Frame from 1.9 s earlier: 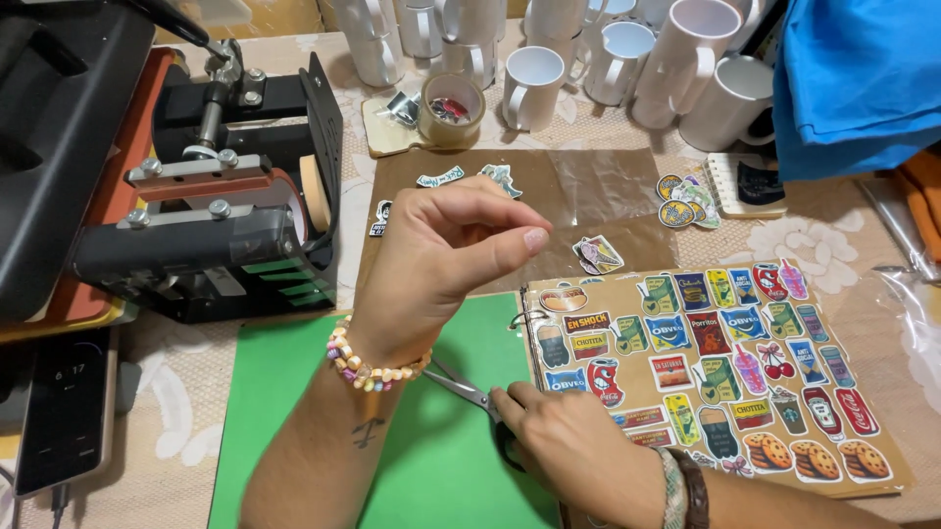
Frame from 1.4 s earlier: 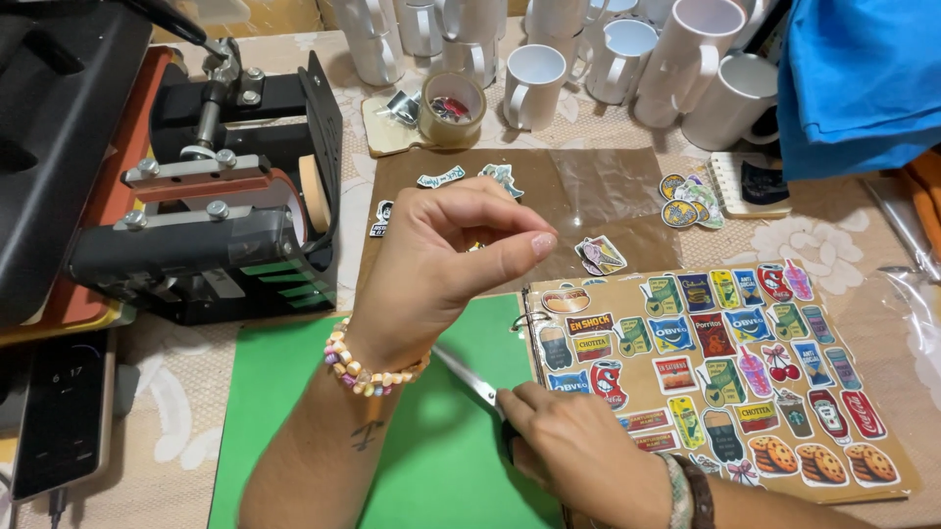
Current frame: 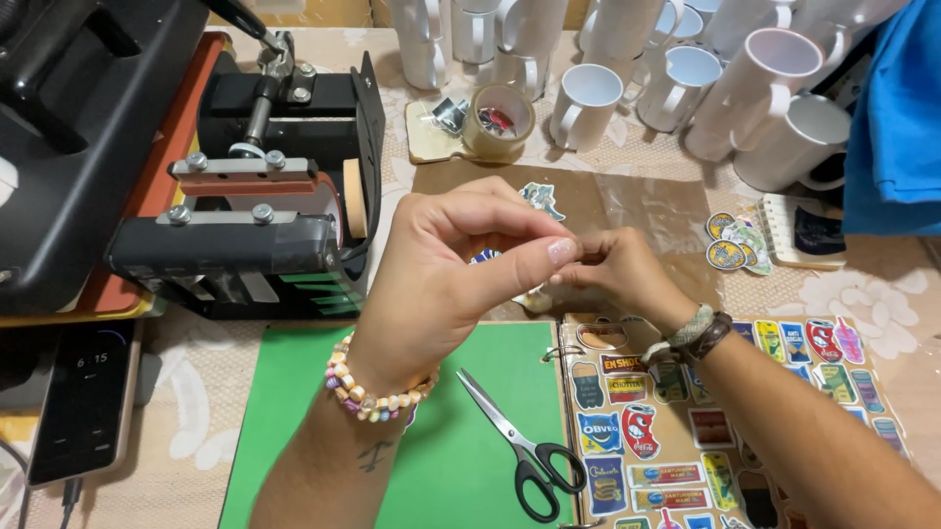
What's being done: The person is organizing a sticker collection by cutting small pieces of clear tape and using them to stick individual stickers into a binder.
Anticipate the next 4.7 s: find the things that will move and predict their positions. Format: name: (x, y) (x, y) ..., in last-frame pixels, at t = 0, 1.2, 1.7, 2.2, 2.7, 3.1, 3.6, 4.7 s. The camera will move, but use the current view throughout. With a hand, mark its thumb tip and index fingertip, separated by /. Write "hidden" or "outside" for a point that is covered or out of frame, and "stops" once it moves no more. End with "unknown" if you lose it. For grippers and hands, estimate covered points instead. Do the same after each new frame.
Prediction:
Homer Simpson sticker with tall head: (537, 298) (626, 288) (620, 300) (607, 298) (619, 292) (622, 288) (662, 217) (636, 207)
left hand: (568, 249)/(567, 239) (627, 299)/(616, 301) (636, 308)/(605, 306) (641, 323)/(626, 282) (616, 295)/(630, 245) (603, 289)/(609, 219) (641, 284)/(647, 274) (746, 464)/(704, 486)
right hand: (552, 276)/(553, 264) (660, 317)/(633, 272) (658, 338)/(640, 293) (659, 336)/(638, 298) (660, 318)/(639, 283) (667, 306)/(646, 271) (687, 241)/(671, 244) (391, 329)/(389, 304)

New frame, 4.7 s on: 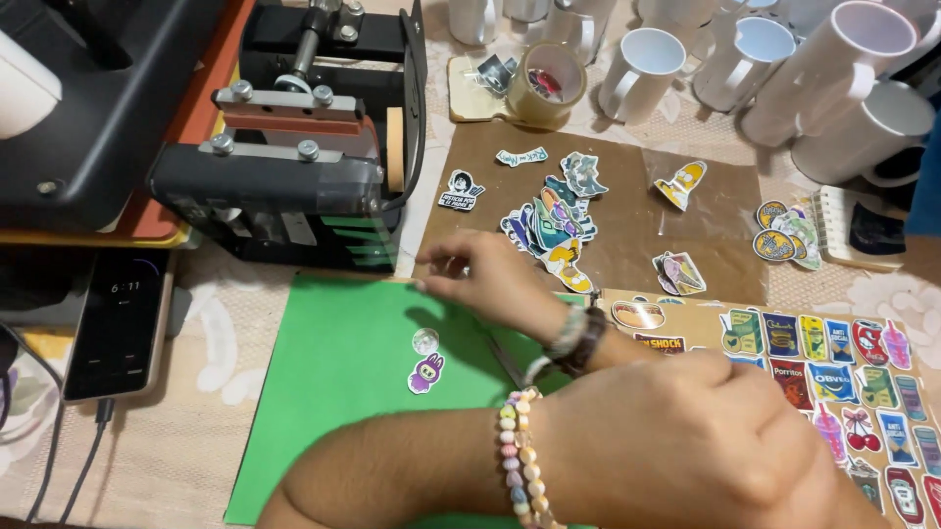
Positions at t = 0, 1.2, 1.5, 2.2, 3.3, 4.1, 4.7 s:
black-handled scissors: (507, 367) (507, 367) (507, 367) (507, 367) (711, 398) (736, 377) (700, 359)
strip of clear tape: hidden hidden hidden (702, 231) (729, 275) (715, 278) hidden
left hand: (800, 450)/(750, 467) (697, 215)/(676, 178) (730, 350)/(732, 279) (682, 234)/(672, 236) (710, 281)/(718, 271) (722, 284)/(708, 276) (663, 267)/(676, 113)
right hand: (419, 286)/(419, 262) (645, 317)/(644, 327) (743, 323)/(731, 338) (595, 428)/(585, 374) (624, 436)/(665, 411) (641, 395)/(679, 383) (662, 381)/(683, 344)

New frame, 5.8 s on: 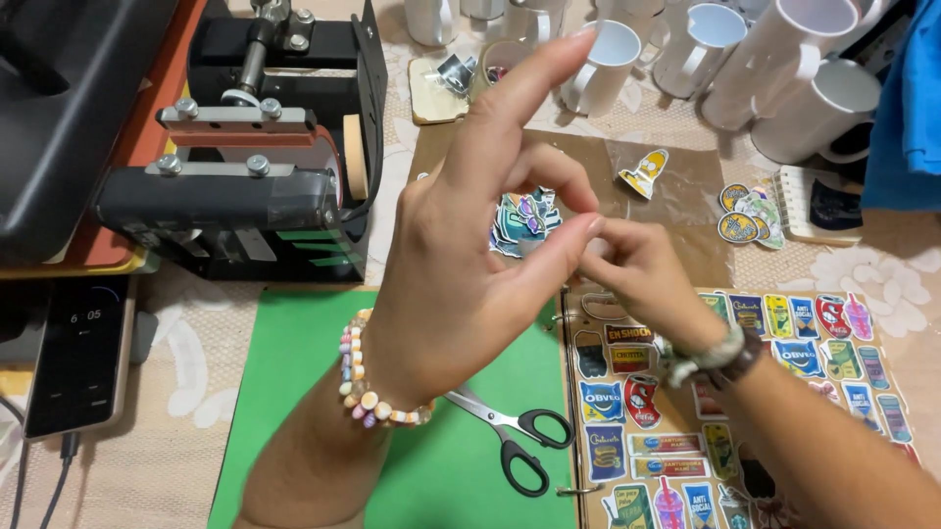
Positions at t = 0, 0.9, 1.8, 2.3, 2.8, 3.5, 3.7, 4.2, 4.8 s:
Homer Simpson sticker covering face: hidden (712, 287) (726, 306) (706, 288) (694, 250) (681, 256) (678, 254) (709, 234) (663, 169)
left hand: (593, 215)/(565, 48) (673, 490)/(715, 414) outside/(664, 340) (640, 284)/(588, 220) (685, 282)/(633, 166) (678, 268)/(656, 227) (672, 267)/(621, 198) (659, 256)/(554, 93) (599, 212)/(602, 192)
right hand: (570, 253)/(567, 257) (725, 326)/(745, 324) (771, 315)/(764, 321) (753, 309)/(755, 298) (748, 270)/(740, 280) (731, 283)/(721, 292) (727, 286)/(718, 294) (786, 248)/(780, 260) (618, 252)/(613, 229)

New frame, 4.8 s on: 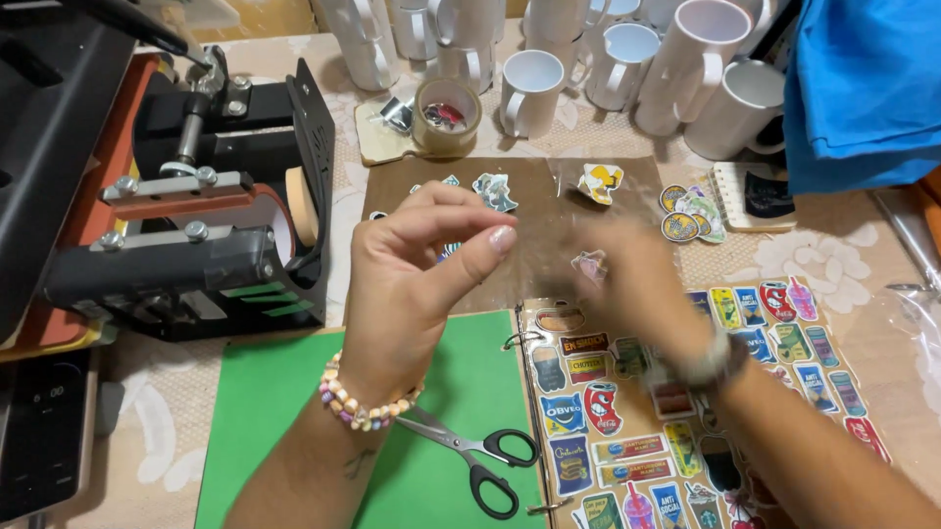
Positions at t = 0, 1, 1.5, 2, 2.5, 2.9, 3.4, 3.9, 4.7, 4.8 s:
black-handled scissors: (465, 447) (623, 324) (657, 317) (655, 322) (679, 330) (673, 333) (640, 407) (642, 411) (637, 391) (632, 383)
left hand: (511, 238)/(511, 220) (556, 310)/(590, 269) (554, 375)/(582, 330) (559, 374)/(585, 340) (564, 339)/(570, 326) (560, 339)/(555, 329) (566, 336)/(574, 320) (576, 336)/(582, 321) (579, 334)/(582, 321) (568, 336)/(567, 324)
right hand: (566, 266)/(560, 245) (586, 376)/(589, 347) (598, 343)/(612, 329) (589, 350)/(610, 337) (602, 356)/(627, 342) (600, 356)/(620, 338) (589, 459)/(605, 417) (594, 459)/(605, 416) (584, 428)/(612, 406) (578, 417)/(609, 397)

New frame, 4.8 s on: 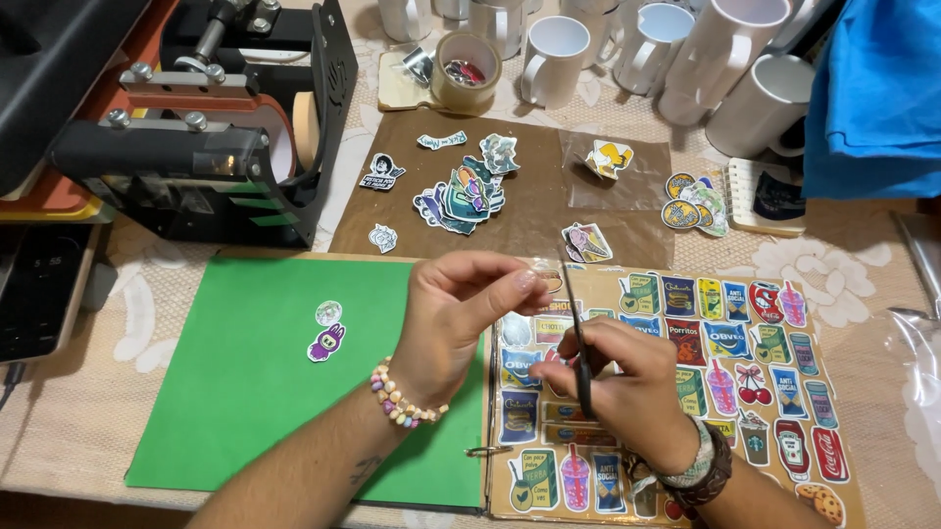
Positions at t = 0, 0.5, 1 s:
black-handled scissors: (578, 331) (553, 317) (505, 367)
left hand: (529, 283)/(532, 273) (483, 270)/(457, 181) (452, 269)/(422, 180)
right hand: (531, 374)/(567, 361) (565, 322)/(571, 308) (566, 389)/(528, 363)

